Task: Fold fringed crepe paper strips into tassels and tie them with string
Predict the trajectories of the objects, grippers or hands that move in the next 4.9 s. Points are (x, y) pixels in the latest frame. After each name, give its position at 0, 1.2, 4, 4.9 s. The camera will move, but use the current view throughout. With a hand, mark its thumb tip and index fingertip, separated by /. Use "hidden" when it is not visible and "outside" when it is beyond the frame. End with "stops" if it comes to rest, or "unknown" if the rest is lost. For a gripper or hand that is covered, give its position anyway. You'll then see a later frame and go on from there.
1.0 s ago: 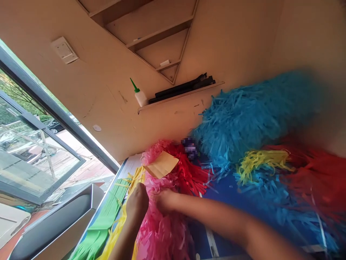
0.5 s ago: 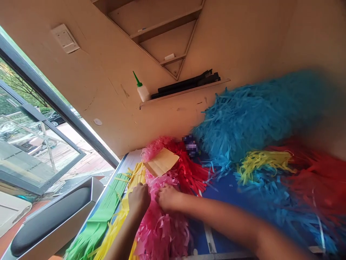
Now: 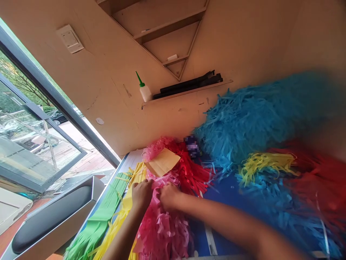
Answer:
pink fringed crepe paper strip: (156, 185) (157, 180) (206, 194) (228, 224)
left hand: (150, 186)/(152, 186) (150, 185)/(151, 186) (198, 210)/(212, 192) (205, 234)/(214, 218)

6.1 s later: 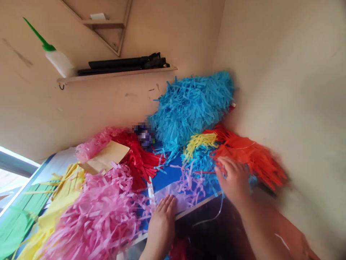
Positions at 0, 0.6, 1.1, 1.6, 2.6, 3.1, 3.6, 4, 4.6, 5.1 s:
pink fringed crepe paper strip: (176, 194) (168, 195) (172, 192) (173, 194) (177, 190) (177, 188) (172, 190) (171, 190) (168, 190) (172, 189)
left hand: (168, 210)/(176, 198) (136, 214)/(148, 200) (167, 198)/(168, 200) (164, 191)/(164, 199) (168, 194)/(172, 196) (167, 202)/(171, 198) (162, 198)/(167, 199) (162, 191)/(162, 196) (162, 189)/(160, 190) (169, 196)/(168, 196)
right hand: (214, 168)/(213, 161) (183, 196)/(180, 199) (181, 191)/(179, 194) (180, 185)/(186, 191) (185, 180)/(185, 176) (186, 187)/(185, 191) (178, 193)/(178, 196) (177, 183)/(181, 185) (178, 183)/(181, 184) (178, 188)/(178, 191)

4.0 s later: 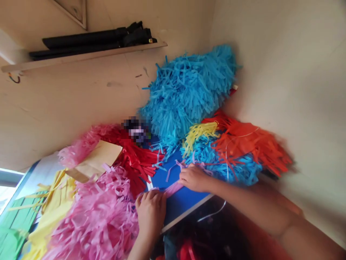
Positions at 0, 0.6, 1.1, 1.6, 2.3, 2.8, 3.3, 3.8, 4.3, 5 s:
left hand: (163, 192)/(164, 196) (163, 189)/(161, 190) (172, 196)/(170, 196) (164, 198)/(169, 195) (163, 194)/(164, 198) (163, 194)/(168, 190) (169, 190)/(171, 193) (166, 199)/(170, 198) (166, 197)/(165, 201) (170, 197)/(175, 193)
right hand: (179, 180)/(183, 182) (179, 180)/(183, 180) (180, 186)/(181, 189) (179, 184)/(179, 187) (183, 181)/(186, 182) (182, 181)/(182, 182) (177, 185)/(178, 184) (182, 184)/(184, 186) (185, 184)/(186, 184) (179, 187)/(183, 190)

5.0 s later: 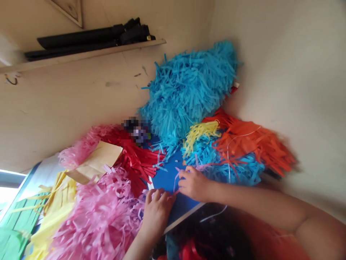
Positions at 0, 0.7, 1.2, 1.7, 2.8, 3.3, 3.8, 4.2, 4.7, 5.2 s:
pink fringed crepe paper strip: (176, 193) (174, 192) (172, 226) (178, 243) hidden (177, 256) (176, 232) (175, 226) (175, 224) (175, 219)
left hand: (171, 198)/(176, 193) (170, 194)/(174, 199) (159, 229)/(172, 221) (169, 232)/(170, 224) unknown
right hand: (180, 187)/(184, 189) (176, 189)/(179, 191) (174, 233)/(178, 234) (167, 229)/(172, 215) (173, 167)/(171, 169) (176, 198)/(176, 193) (176, 188)/(176, 183) (174, 184)/(173, 183) (174, 186)/(173, 185) (175, 187)/(173, 186)

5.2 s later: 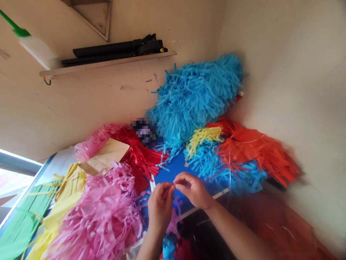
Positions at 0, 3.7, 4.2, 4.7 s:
pink fringed crepe paper strip: (174, 215) hidden hidden outside
thin white string: (230, 179) (229, 197) (250, 223) (234, 244)
right hand: (176, 185)/(174, 184) (230, 227)/(219, 229) outside (256, 207)/(249, 209)

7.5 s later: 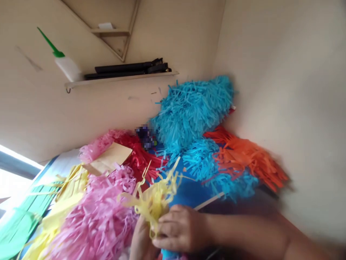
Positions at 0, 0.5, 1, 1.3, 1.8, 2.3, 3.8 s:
yellow fringed crepe paper strip: (154, 201) (144, 215) (163, 223) (171, 213) (187, 238) (180, 199) (180, 194)
left hand: (151, 208)/(162, 205) (140, 218)/(147, 211) (157, 218)/(165, 216) (140, 227)/(138, 217) (172, 232)/(176, 215) (180, 216)/(180, 199) (173, 204)/(181, 197)
right hand: (168, 250)/(159, 246) (183, 178)/(181, 182) (167, 211)/(162, 205) (185, 203)/(192, 210) (191, 231)/(192, 232) (177, 184)/(181, 185) (215, 176)/(212, 171)

